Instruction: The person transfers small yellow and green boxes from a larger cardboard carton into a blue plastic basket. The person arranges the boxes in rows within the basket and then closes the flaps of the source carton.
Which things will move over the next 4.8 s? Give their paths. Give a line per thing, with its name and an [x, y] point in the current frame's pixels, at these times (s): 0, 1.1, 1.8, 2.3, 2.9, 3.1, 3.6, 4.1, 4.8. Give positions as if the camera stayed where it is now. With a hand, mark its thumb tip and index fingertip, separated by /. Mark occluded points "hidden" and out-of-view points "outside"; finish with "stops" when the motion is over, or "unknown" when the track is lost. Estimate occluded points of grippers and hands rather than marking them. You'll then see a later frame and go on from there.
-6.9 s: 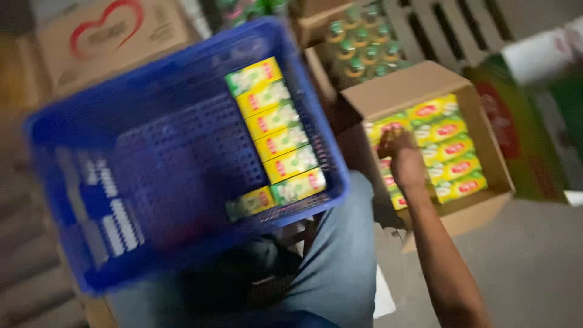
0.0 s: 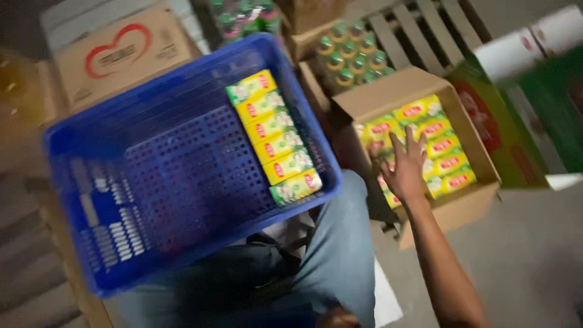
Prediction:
yellow and green tea box: [251, 87] [255, 90] [248, 86] [229, 109] [339, 195] [365, 197] [396, 192] [393, 186] [388, 188]
left hand: [357, 317]/[350, 327] [243, 94]/[238, 106] [239, 85]/[240, 95] [211, 116]/[206, 109] [316, 186]/[325, 176] [331, 194]/[332, 166] [305, 191]/[305, 175] [296, 187]/[293, 171] [298, 190]/[298, 177]
right hand: [384, 163]/[390, 133] [304, 176]/[301, 168] [299, 174]/[297, 164] [296, 171]/[294, 159] [340, 211]/[346, 185] [368, 212]/[373, 190] [402, 186]/[395, 179] [397, 182]/[392, 176] [396, 183]/[393, 171]

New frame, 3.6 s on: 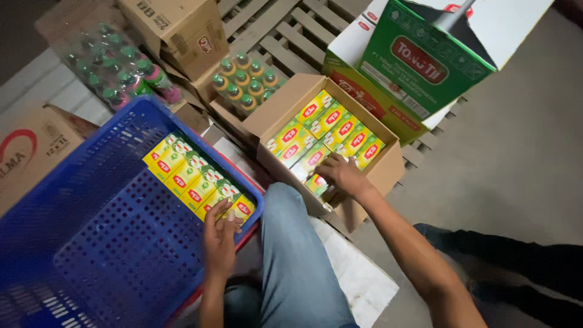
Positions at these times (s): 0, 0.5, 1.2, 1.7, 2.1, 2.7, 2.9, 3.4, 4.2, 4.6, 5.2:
yellow and green tea box: [320, 181] [316, 178] [316, 180] [318, 180] [320, 168] stops
yellow and green tea box: [164, 152] [164, 152] [164, 152] [164, 152] [164, 152] [168, 159] [172, 157] [151, 178] [199, 192] [234, 201] [335, 176]
left hand: [230, 215]/[227, 201] [221, 216]/[215, 202] [224, 217]/[222, 206] [226, 221]/[223, 208] [172, 201]/[170, 197] [174, 164]/[164, 174] [175, 164]/[166, 172] [151, 184]/[154, 187] [204, 208]/[177, 184] [239, 216]/[221, 186] [232, 220]/[221, 203]
right hand: [324, 175]/[317, 171] [321, 172]/[314, 170] [324, 174]/[317, 165] [328, 180]/[320, 174] [300, 175]/[295, 166] [297, 175]/[301, 164] [298, 174]/[302, 164] [299, 173]/[302, 165] [248, 197]/[240, 157] [259, 213]/[244, 181] [348, 171]/[338, 164]

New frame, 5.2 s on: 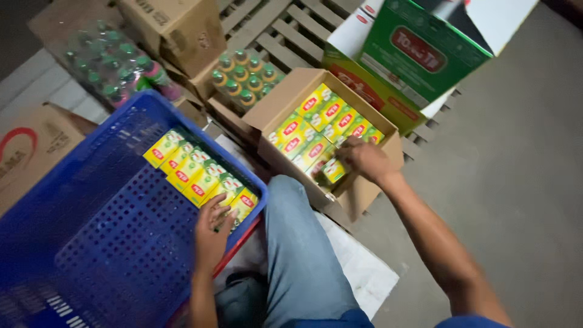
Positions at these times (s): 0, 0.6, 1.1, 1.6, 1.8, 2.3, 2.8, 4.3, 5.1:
yellow and green tea box: [335, 169] [329, 180] [329, 183] [330, 186] [334, 181] [335, 174] stops
yellow and green tea box: [188, 169] [188, 169] [188, 169] [188, 169] [188, 169] [190, 170] [190, 168] [257, 186] [314, 102]
left hand: [236, 214]/[224, 198] [215, 209]/[210, 200] [226, 212]/[220, 197] [226, 214]/[220, 202] [230, 211]/[227, 200] [181, 190]/[182, 200] [184, 175]/[189, 175] [255, 201]/[239, 178] [255, 192]/[242, 176]
right hand: [348, 164]/[337, 158] [333, 176]/[326, 160] [329, 184]/[328, 169] [323, 185]/[332, 173] [327, 175]/[334, 174] [314, 170]/[333, 179] [325, 167]/[336, 178] [271, 193]/[257, 168] [322, 106]/[309, 92]

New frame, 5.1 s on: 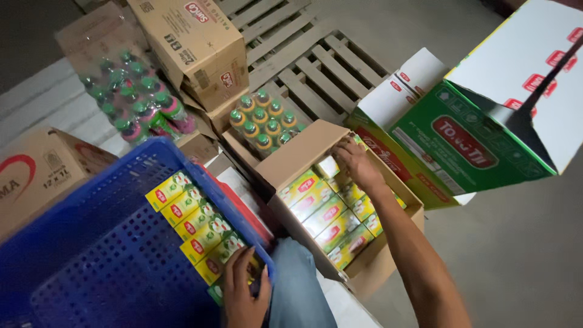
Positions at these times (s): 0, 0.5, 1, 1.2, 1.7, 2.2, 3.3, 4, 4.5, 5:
yellow and green tea box: [206, 241] [206, 241] [206, 241] [206, 241] [206, 238] [211, 233] [248, 265] [351, 184] [354, 166] [355, 165]
left hand: [263, 267]/[251, 248] [262, 265]/[254, 246] [263, 291]/[258, 269] [223, 297]/[217, 284] [200, 241]/[201, 245] [208, 240]/[209, 243] [257, 275]/[233, 242] [279, 260]/[275, 236] [283, 257]/[277, 236] [287, 265]/[284, 242]
right hand: [343, 166]/[331, 151] [354, 164]/[344, 152] [347, 169]/[333, 150] [311, 190]/[300, 177] [309, 231]/[305, 216] [311, 233]/[313, 214] [264, 286]/[253, 240] [349, 190]/[344, 175] [359, 175]/[343, 162] [363, 188]/[348, 159]

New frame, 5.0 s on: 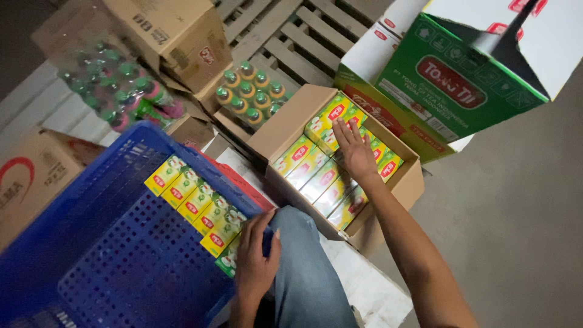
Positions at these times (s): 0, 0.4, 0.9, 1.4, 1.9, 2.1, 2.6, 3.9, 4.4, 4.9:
yellow and green tea box: [222, 232] [222, 232] [229, 227] [227, 227] [190, 229] [174, 237] [232, 243] [355, 145] [356, 143] [359, 141]
left hand: [277, 232]/[271, 211] [240, 259]/[234, 235] [220, 243]/[207, 241] [219, 240]/[212, 248] [187, 249]/[162, 244] [167, 260]/[139, 249] [230, 261]/[206, 236] [244, 242]/[243, 237] [242, 243]/[242, 235] [240, 244]/[237, 233]
right hand: [354, 151]/[334, 123] [321, 155]/[302, 133] [297, 197]/[283, 186] [300, 188]/[298, 182] [308, 182]/[304, 177] [295, 185]/[288, 177] [243, 265]/[224, 229] [370, 147]/[352, 133] [361, 160]/[355, 135] [345, 162]/[352, 138]

